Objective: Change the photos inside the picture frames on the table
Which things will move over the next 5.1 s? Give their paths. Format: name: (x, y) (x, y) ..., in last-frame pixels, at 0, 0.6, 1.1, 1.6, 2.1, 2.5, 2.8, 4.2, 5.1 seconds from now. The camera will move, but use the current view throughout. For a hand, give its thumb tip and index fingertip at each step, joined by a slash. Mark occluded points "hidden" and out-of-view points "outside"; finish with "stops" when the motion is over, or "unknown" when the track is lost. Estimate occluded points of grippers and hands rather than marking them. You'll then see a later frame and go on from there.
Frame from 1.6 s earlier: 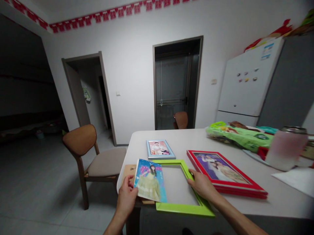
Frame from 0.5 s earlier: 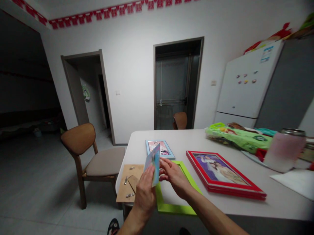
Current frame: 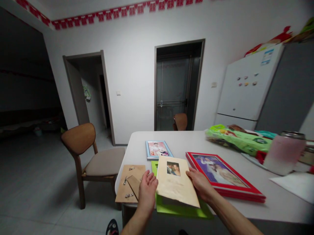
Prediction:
green picture frame: (181, 204) (181, 204) (177, 186) (179, 186) (174, 186) (175, 184) (175, 185) (171, 183) (171, 186)
larger brown backing board: (131, 183) (131, 183) (135, 183) (143, 177) (176, 185) (176, 184) (175, 184) (171, 182) (166, 185)
left hand: (158, 180)/(152, 170) (167, 206)/(163, 187) (131, 209)/(131, 185) (135, 200)/(137, 183) (171, 206)/(170, 201) (177, 219)/(172, 201) (176, 216)/(170, 194) (172, 214)/(166, 191) (170, 218)/(166, 198)

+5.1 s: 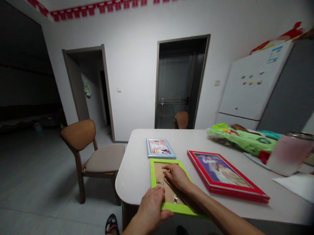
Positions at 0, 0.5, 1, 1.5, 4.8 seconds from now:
green picture frame: (173, 185) (172, 184) (172, 175) (189, 146) (217, 160)
photo of girl in yellow dress: hidden hidden hidden (192, 145) (216, 159)
larger brown backing board: (170, 185) (171, 184) (174, 173) hidden hidden
light blue picture frame: (160, 148) (160, 148) (160, 148) (160, 148) (161, 169)
left hand: (172, 216)/(167, 196) (172, 219)/(165, 190) (176, 198)/(181, 185) unknown
right hand: (165, 172)/(162, 170) (165, 161)/(165, 163) (194, 162)/(190, 164) (216, 164)/(214, 155) (189, 179)/(184, 169)

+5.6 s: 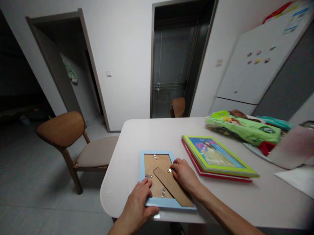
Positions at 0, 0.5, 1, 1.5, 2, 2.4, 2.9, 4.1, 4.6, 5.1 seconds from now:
light blue picture frame: (163, 178) (160, 178) (162, 179) (162, 180) (161, 178) (162, 179) (168, 182) (174, 178) (171, 183) (175, 184)
pink portrait photo: hidden hidden hidden hidden hidden hidden (164, 176) (144, 167) (147, 176) (145, 165)
smaller brown backing board: (162, 176) (159, 175) (160, 174) (160, 177) (159, 175) (160, 175) (131, 174) (123, 181) stops
left hand: (157, 212)/(155, 198) (155, 211)/(154, 199) (157, 212)/(156, 190) (157, 212)/(155, 192) (156, 211)/(155, 193) (155, 211)/(155, 192) (123, 176)/(118, 165) (134, 170)/(131, 161) (130, 189)/(130, 179) (150, 189)/(151, 169)
right hand: (173, 169)/(170, 171) (165, 195)/(161, 195) (151, 177)/(147, 177) (156, 157)/(156, 159) (161, 179)/(160, 170) (165, 178)/(162, 175) (169, 170)/(168, 161) (187, 170)/(185, 158) (177, 174)/(174, 165) (154, 165)/(151, 156)

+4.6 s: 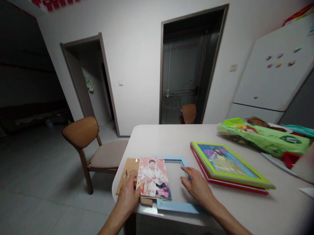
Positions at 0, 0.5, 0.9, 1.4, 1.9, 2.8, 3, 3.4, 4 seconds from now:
light blue picture frame: (176, 183) (179, 184) (179, 184) (179, 184) (173, 183) (166, 176) (165, 175) stops
pink portrait photo: (154, 178) (153, 166) (169, 171) (176, 180) (173, 180) (167, 175) (166, 173) stops
left hand: (138, 186)/(138, 177) (156, 186)/(158, 169) (159, 173)/(156, 165) (171, 201)/(168, 183) (172, 200)/(170, 185) (168, 196)/(165, 185) (165, 191)/(167, 185) (165, 185)/(168, 184) (165, 188)/(166, 183)
right hand: (183, 177)/(181, 168) (160, 165)/(158, 157) (178, 168)/(175, 159) (184, 171)/(181, 165) (180, 181)/(180, 169) (182, 193)/(178, 184) (183, 189)/(179, 184) (187, 184)/(178, 176) (184, 186)/(176, 176)

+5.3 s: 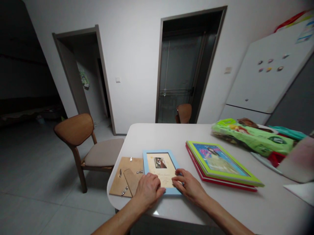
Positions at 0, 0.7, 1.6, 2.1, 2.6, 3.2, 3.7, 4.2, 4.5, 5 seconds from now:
smaller brown backing board: (128, 177) (125, 179) (163, 170) (160, 172) (158, 172) (159, 169) (164, 168) (163, 169) (162, 171) (160, 172)
left hand: (164, 190)/(161, 188) (120, 199)/(120, 181) (164, 191)/(161, 173) (157, 189)/(159, 186) (161, 201)/(157, 191) (161, 193)/(156, 185) unknown
right hand: (175, 181)/(173, 183) (132, 193)/(130, 178) (178, 181)/(171, 173) (172, 184)/(166, 175) (169, 181)/(166, 176) (172, 166)/(171, 166) (169, 185)/(164, 185) (166, 188)/(164, 188) (159, 178)/(157, 179) (149, 174)/(149, 180)

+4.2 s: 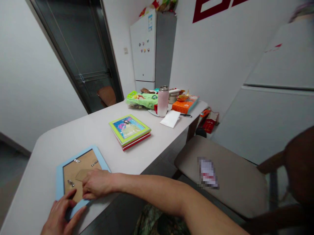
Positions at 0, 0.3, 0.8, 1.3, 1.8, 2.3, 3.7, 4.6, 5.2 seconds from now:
green picture frame: (129, 129) (129, 129) (129, 129) (129, 129) (129, 129) (129, 129) (110, 151) outside outside
light blue picture frame: (82, 180) (82, 180) (79, 185) (83, 186) (83, 186) (75, 166) (104, 136) (9, 182) (9, 182)
pink portrait photo: hidden hidden hidden hidden hidden hidden (103, 135) (13, 176) (13, 176)
smaller brown backing board: (82, 176) (80, 180) (76, 184) (82, 185) (85, 184) (65, 169) hidden hidden hidden
stacked red picture frames: (133, 142) (133, 142) (133, 142) (133, 142) (133, 142) (133, 142) (111, 154) hidden hidden
right hand: (85, 197)/(87, 197) (76, 192)/(78, 193) (62, 199)/(67, 205) (75, 169)/(77, 170) (79, 162)/(81, 163) (78, 178)/(78, 174) (116, 134)/(114, 135) (15, 154)/(30, 110) (70, 152)/(74, 168)

